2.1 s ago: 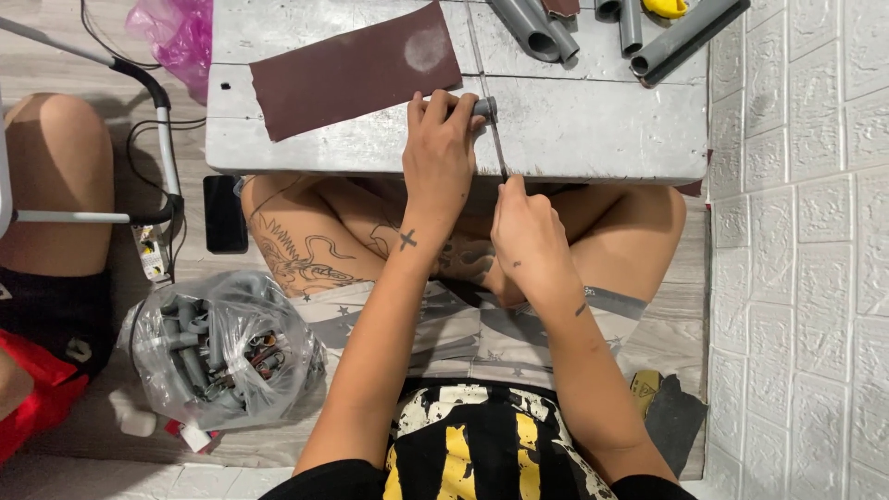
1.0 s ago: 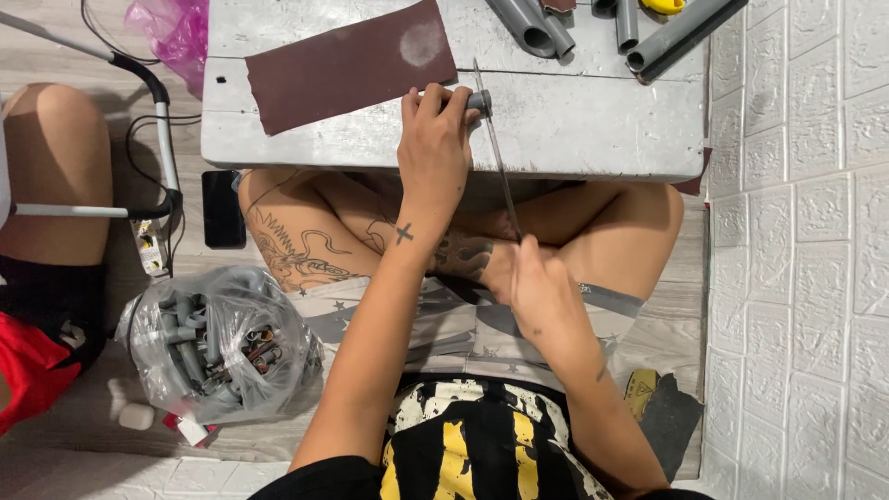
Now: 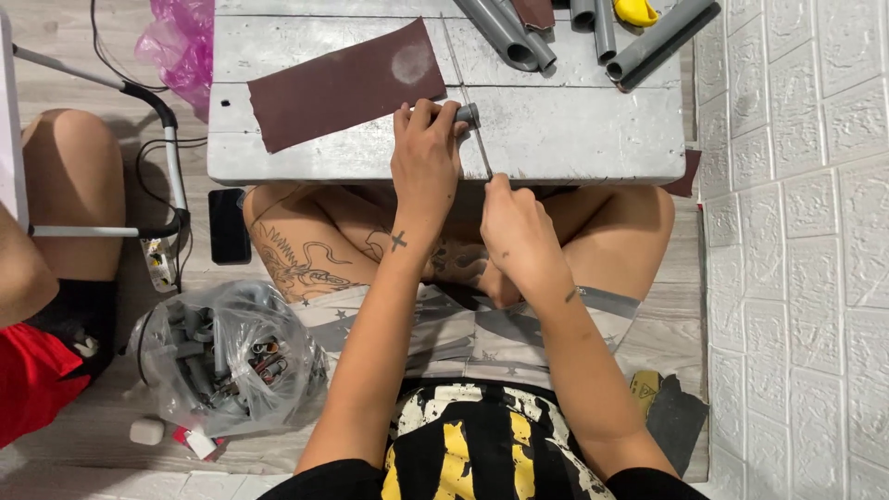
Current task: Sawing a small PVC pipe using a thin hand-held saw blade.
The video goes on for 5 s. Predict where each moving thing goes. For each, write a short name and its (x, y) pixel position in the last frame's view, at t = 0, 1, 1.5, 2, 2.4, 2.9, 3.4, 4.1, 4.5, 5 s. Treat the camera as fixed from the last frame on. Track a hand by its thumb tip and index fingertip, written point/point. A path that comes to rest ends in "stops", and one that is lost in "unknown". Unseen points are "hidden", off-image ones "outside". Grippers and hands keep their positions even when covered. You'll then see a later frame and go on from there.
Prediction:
thin hacksaw blade: (469, 108) (494, 180) (480, 141) (473, 110) (482, 141) (486, 155) (490, 171) (486, 159) (484, 157) (474, 117)
right hand: (495, 189)/(500, 200) (523, 267)/(532, 266) (504, 221)/(507, 237) (497, 189)/(502, 194) (509, 211)/(506, 234) (509, 258)/(512, 249) (510, 264)/(519, 264) (511, 243)/(519, 256) (509, 247)/(512, 260) (499, 205)/(503, 211)

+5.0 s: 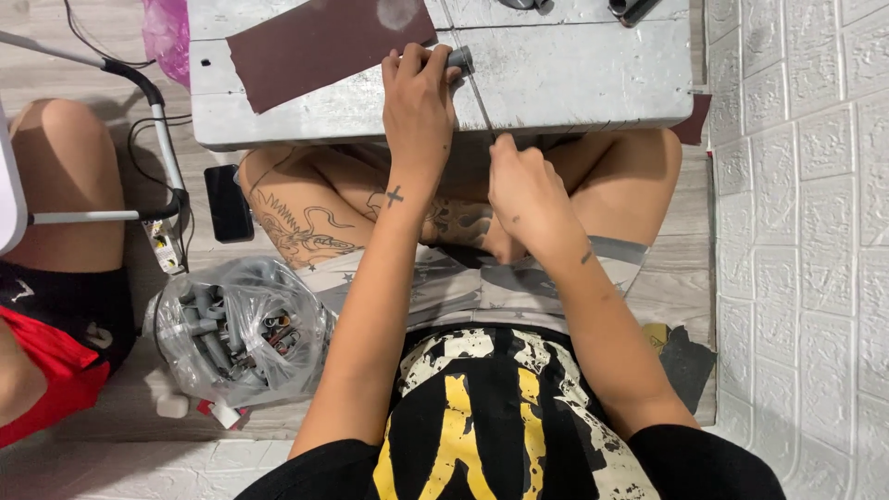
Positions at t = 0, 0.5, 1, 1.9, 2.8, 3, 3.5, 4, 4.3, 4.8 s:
thin hacksaw blade: (468, 67) (467, 64) (476, 83) (474, 89) (469, 71) (468, 65) (464, 54) (492, 131) stops
right hand: (500, 162)/(504, 169) (501, 157)/(509, 171) (510, 173)/(523, 189) (511, 178)/(511, 214) (502, 158)/(511, 172) (499, 152)/(502, 161) (500, 152)/(501, 155) (524, 242)/(536, 234) (508, 248)/(530, 229) (522, 252)/(531, 232)

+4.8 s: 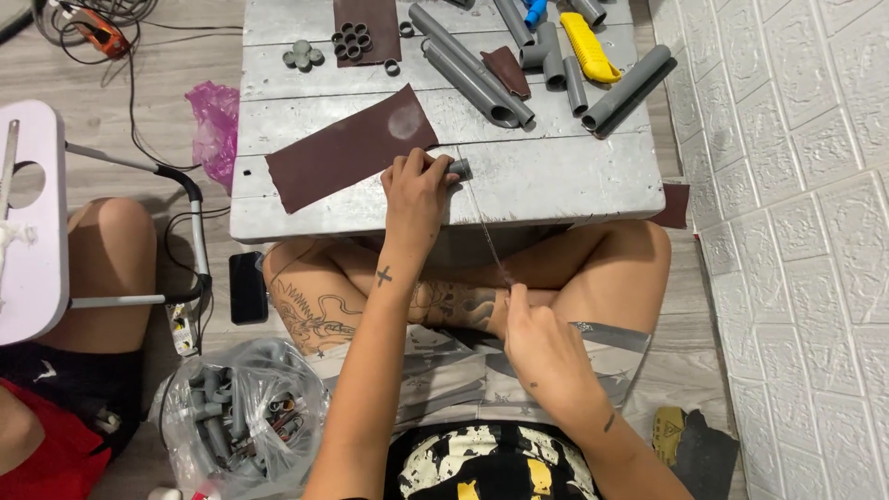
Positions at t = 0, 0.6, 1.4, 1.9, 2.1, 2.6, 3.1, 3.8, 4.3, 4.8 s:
short gray PVC pipe with angled end: (438, 171) (436, 173) (433, 165) (433, 184) (439, 193) (443, 193) (446, 183) (427, 179) (420, 170) (422, 171)
thin hacksaw blade: (485, 225) (488, 220) (487, 216) (513, 206) (529, 203) (524, 213) (523, 208) (480, 206) (498, 201) (469, 203)
left hand: (452, 175)/(451, 163) (455, 173)/(447, 161) (449, 165)/(439, 152) (426, 165)/(437, 203) (435, 173)/(452, 184) (446, 200)/(450, 186) (445, 179)/(449, 179) (437, 166)/(428, 160) (337, 120)/(344, 163) (436, 175)/(430, 153)
right hand: (515, 329)/(523, 310) (526, 291)/(530, 296) (522, 287)/(519, 285) (544, 287)/(540, 286) (550, 287)/(542, 293) (546, 291)/(542, 302) (545, 290)/(543, 292) (507, 293)/(504, 292) (524, 290)/(521, 286) (495, 291)/(498, 290)

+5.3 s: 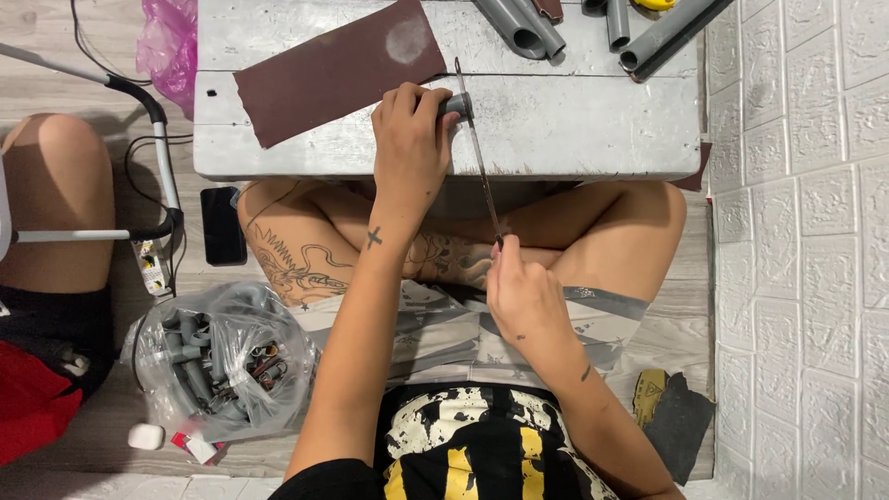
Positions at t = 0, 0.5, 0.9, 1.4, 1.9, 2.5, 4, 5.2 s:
short gray PVC pipe with angled end: (436, 110) (432, 107) (418, 57) outside outside outside outside outside
thin hacksaw blade: (479, 154) (479, 160) (495, 119) outside outside outside outside outside
left hand: (452, 115)/(447, 96) (448, 112)/(443, 87) (436, 71)/(428, 40) outside outside outside outside outside
right hand: (496, 259)/(503, 260) (502, 261)/(512, 263) (580, 206)/(576, 185) outside outside outside outside (459, 40)/(453, 36)

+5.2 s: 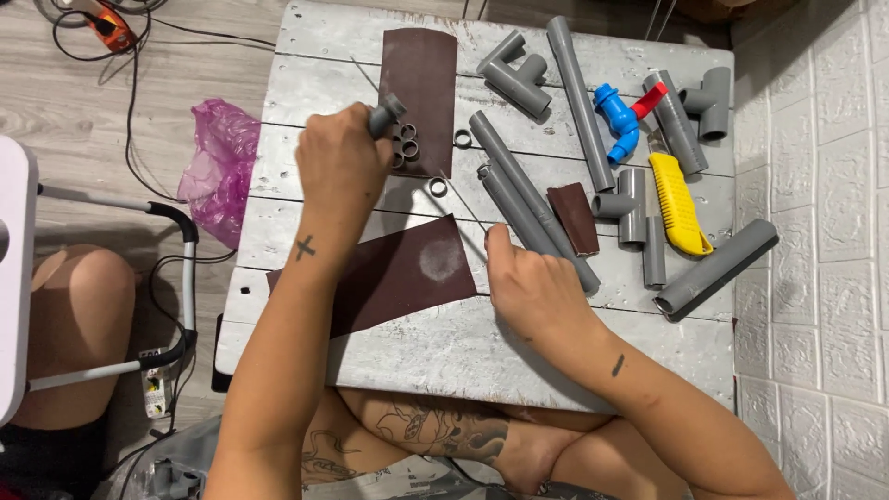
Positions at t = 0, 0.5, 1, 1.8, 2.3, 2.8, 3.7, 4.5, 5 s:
short gray PVC pipe with angled end: (376, 124) (351, 104) (391, 132) (279, 92) (410, 143) (433, 147) (475, 178) (416, 137) (430, 145)
thin hacksaw blade: (424, 150) (420, 154) (425, 137) (440, 163) (449, 122) (484, 90) (414, 150) (425, 147) (431, 142)
left hand: (379, 130)/(368, 135) (352, 120)/(344, 121) (397, 144)/(387, 146) (295, 99)/(292, 120) (424, 155)/(415, 149) (436, 145)/(441, 152) (481, 204)/(456, 220) (427, 172)/(403, 175) (440, 174)/(429, 185)
right hand: (506, 258)/(499, 247) (510, 257)/(504, 239) (512, 247)/(502, 227) (530, 262)/(532, 240) (524, 225)/(526, 220) (547, 211)/(541, 208) (551, 198)/(533, 187) stops

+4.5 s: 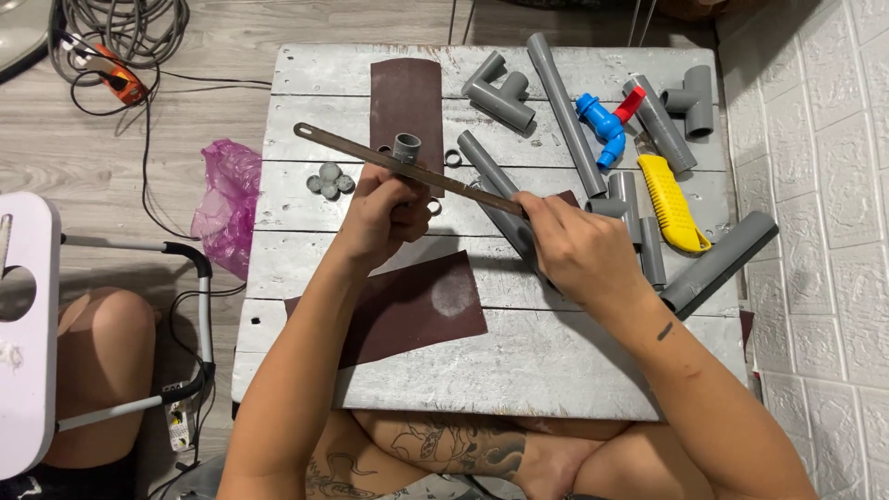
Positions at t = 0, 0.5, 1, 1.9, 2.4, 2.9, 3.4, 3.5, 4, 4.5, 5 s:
short gray PVC pipe with angled end: (403, 162) (417, 169) (418, 167) (421, 177) (418, 173) (420, 174) (419, 177) (415, 174) (407, 164) (410, 161) (465, 317)
thin hacksaw blade: (414, 171) (419, 166) (433, 149) (442, 168) (429, 155) (433, 161) (430, 160) (426, 159) (418, 152) (418, 138) (480, 287)
left hand: (416, 195)/(393, 199) (429, 196)/(419, 207) (420, 172)/(433, 177) (432, 180)/(411, 199) (437, 177)/(408, 192) (431, 183)/(408, 199) (427, 179)/(408, 206) (421, 178)/(403, 204) (410, 173)/(401, 196) (419, 175)/(405, 201) (471, 331)/(461, 321)
right hand: (538, 209)/(521, 197) (541, 208)/(525, 196) (529, 225)/(533, 223) (499, 257)/(510, 254) (505, 255)/(510, 243) (500, 258)/(503, 248) (507, 259)/(508, 244) (504, 262)/(506, 249) (494, 248)/(499, 238) (508, 240)/(512, 227) (528, 415)/(521, 384)

